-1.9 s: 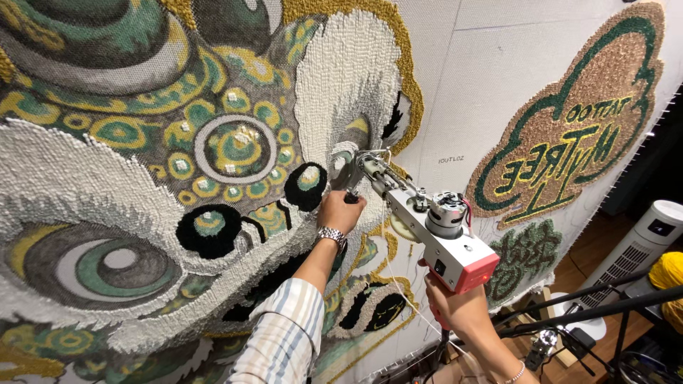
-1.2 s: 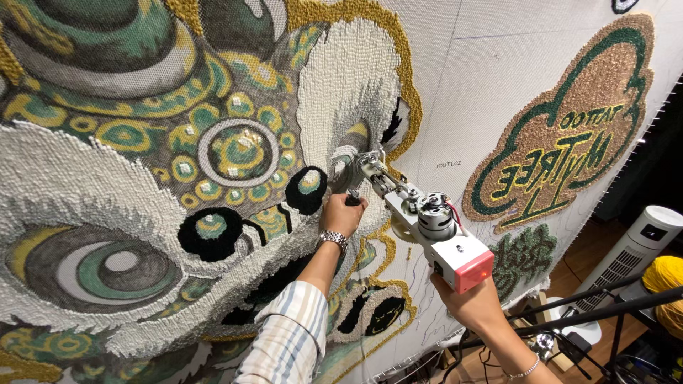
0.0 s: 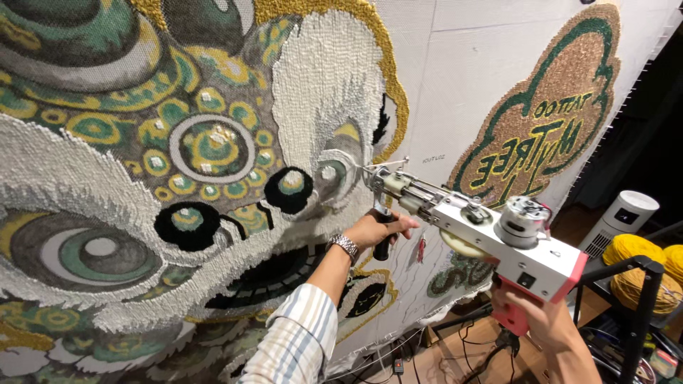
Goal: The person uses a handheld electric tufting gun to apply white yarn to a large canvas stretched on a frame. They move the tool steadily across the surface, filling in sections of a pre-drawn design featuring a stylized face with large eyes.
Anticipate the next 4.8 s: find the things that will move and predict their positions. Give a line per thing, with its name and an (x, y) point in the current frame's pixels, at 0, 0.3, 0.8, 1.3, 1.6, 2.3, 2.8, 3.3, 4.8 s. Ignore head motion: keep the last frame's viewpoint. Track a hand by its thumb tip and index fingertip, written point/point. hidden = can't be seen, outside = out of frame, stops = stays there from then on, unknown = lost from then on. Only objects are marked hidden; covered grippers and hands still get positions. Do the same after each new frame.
white and pink tufting gun: (487, 235) (511, 237) (521, 231) (509, 250) (508, 254) (494, 259) (493, 260) (491, 254) (464, 215)
strand of white yarn: (384, 299) (420, 293) (440, 294) (444, 297) (437, 303) (422, 315) (403, 317) (408, 312) (385, 294)
left hand: (410, 221)/(415, 226) (427, 224)/(427, 227) (409, 231)/(404, 199) (356, 162)/(344, 156) (359, 179)/(352, 159) (413, 257)/(416, 241) (413, 262)/(412, 262) (406, 257)/(413, 256) (389, 225)/(373, 230)
right hand: (509, 296)/(510, 276) (526, 301)/(512, 267) (540, 295)/(521, 260) (522, 314)/(498, 280) (525, 318)/(500, 286) (521, 321)/(496, 306) (523, 319)/(512, 305) (518, 314)/(507, 305) (485, 275)/(486, 274)

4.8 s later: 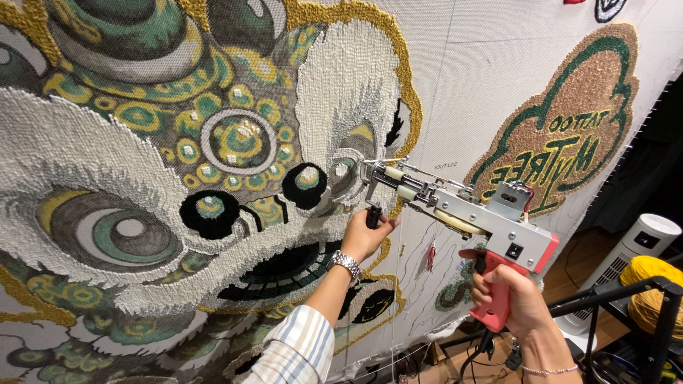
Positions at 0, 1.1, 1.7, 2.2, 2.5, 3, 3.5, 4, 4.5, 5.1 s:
white and pink tufting gun: (472, 215) (468, 214) (451, 203) (416, 193) (414, 198) (409, 194) (406, 194) stops
strand of white yarn: (392, 288) (389, 290) (389, 275) (377, 269) (359, 280) (357, 279) (378, 307) (378, 285) hidden hidden
left hand: (399, 223)/(383, 228) (395, 223)/(381, 229) (383, 213)/(369, 217) (350, 194)/(341, 203) (343, 197)/(336, 197) (340, 196)/(334, 189) (338, 197)/(331, 188) (337, 196)/(326, 186) (341, 194)/(328, 186) (333, 194)/(334, 189)
right hand: (490, 273)/(491, 273) (490, 271)/(490, 273) (467, 261)/(458, 239) (434, 244)/(449, 204) (429, 247)/(440, 211) (424, 245)/(427, 224) (425, 244)/(428, 233) (424, 241)/(431, 235) (438, 243)/(441, 228) (432, 242)/(431, 210)

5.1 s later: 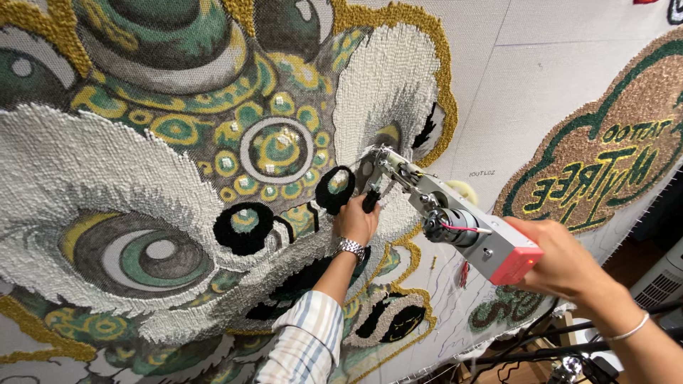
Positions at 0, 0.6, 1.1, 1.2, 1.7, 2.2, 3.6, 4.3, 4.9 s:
white and pink tufting gun: (448, 211) (453, 211) (449, 211) (455, 209) (452, 211) (450, 215) (503, 224) (572, 240) (556, 239)
strand of white yarn: hidden (417, 318) (401, 318) hidden hidden hidden (437, 283) (484, 310) (459, 308)
left hand: (368, 209)/(368, 204) (367, 205)/(363, 207) (372, 209)/(361, 208) (371, 208)/(363, 208) (366, 206)/(364, 208) (367, 207)/(366, 215) (424, 224)/(434, 221) (471, 252)/(483, 250) (460, 250)/(463, 252)
right hand: (493, 269)/(490, 233) (502, 263)/(497, 220) (501, 263)/(489, 208) (498, 262)/(492, 209) (500, 263)/(491, 212) (500, 256)/(487, 210) (561, 273)/(561, 235) (615, 316)/(584, 274) (595, 307)/(560, 274)

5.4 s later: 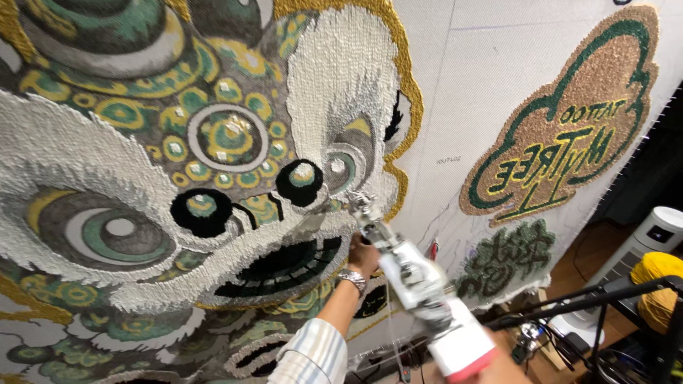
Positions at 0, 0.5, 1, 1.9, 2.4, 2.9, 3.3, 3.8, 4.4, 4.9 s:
white and pink tufting gun: (418, 286) (320, 323) (340, 337) (351, 347) (397, 361) (400, 352) (410, 356) (412, 357) (445, 336) (475, 300)
strand of white yarn: (392, 320) (379, 261) (397, 246) (391, 275) (395, 283) (412, 284) (420, 287) (427, 294) (389, 336) (408, 326)
left hand: (386, 236)/(389, 246) (373, 312)/(374, 325) (367, 333)/(363, 344) (380, 302)/(369, 304) (377, 300)/(368, 294) (374, 302)/(371, 292) (375, 298)/(370, 293) (382, 299)/(372, 297) (381, 285)/(371, 286) (391, 271)/(377, 280)
right hand: (448, 355)/(435, 318) (381, 271)/(386, 258) (409, 223)/(393, 234) (407, 288)/(391, 272) (410, 301)/(397, 287) (430, 302)/(422, 296) (439, 308)/(433, 306) (447, 316)/(442, 316) (458, 359)/(446, 330) (480, 341)/(475, 338)

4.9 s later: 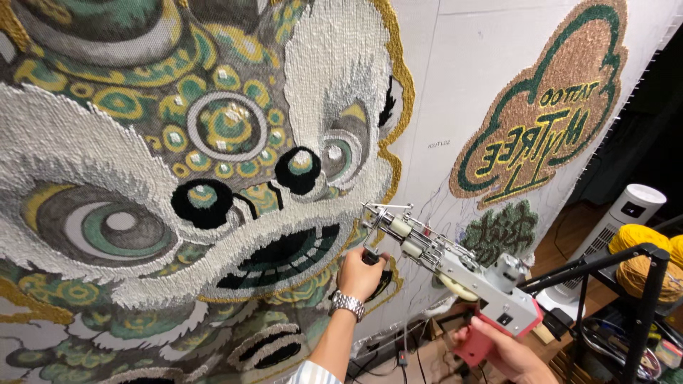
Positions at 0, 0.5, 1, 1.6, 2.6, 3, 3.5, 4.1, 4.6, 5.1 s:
white and pink tufting gun: (467, 279) (467, 207) (469, 202) (478, 202) (471, 220) (461, 216) (453, 212) (437, 209) (416, 211) (413, 209)
strand of white yarn: (406, 309) (390, 272) (406, 269) (407, 258) (412, 268) (407, 268) (404, 268) (397, 264) (393, 269) (387, 262)
left hand: (387, 257)/(374, 267) (384, 209)/(369, 217) (389, 204)/(368, 204) (319, 150)/(333, 118) (338, 121)/(342, 117) (340, 121)/(343, 117) (339, 124)/(341, 117) (363, 190)/(360, 194) (358, 197)/(348, 206) (356, 193)/(347, 202)
right hand: (474, 319)/(469, 317) (488, 262)/(482, 248) (484, 257)/(480, 247) (489, 258)/(482, 248) (485, 270)/(480, 262) (476, 269)/(472, 262) (467, 263)/(462, 258) (441, 255)/(443, 252) (408, 254)/(410, 258) (405, 252)/(405, 251)

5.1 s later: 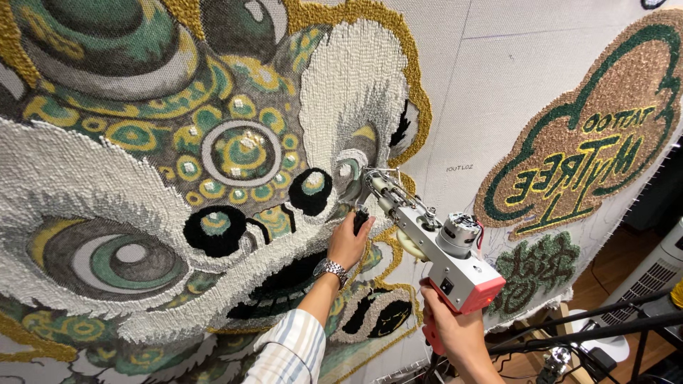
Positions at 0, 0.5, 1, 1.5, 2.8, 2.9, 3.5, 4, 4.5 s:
white and pink tufting gun: (435, 241) (443, 238) (510, 252) (532, 260) (489, 223) (483, 218) (442, 199) (431, 209) (432, 210)
strand of white yarn: (406, 299) (407, 301) (444, 315) (445, 330) (437, 298) (439, 298) (435, 297) (429, 311) hidden
left hand: (373, 219)/(363, 227) (392, 225)/(378, 230) (435, 239)/(437, 240) (444, 247)/(448, 250) (415, 224)/(412, 227) (414, 221)/(412, 222) (383, 210)/(367, 222) (369, 197)/(364, 209) (366, 197)/(363, 215)
right hand: (425, 291)/(425, 289) (440, 296)/(438, 287) (525, 326)/(512, 303) (554, 336)/(532, 314) (504, 286)/(489, 275) (498, 282)/(482, 270) (465, 260)/(473, 227) (457, 264)/(466, 253) (459, 258)/(474, 254)

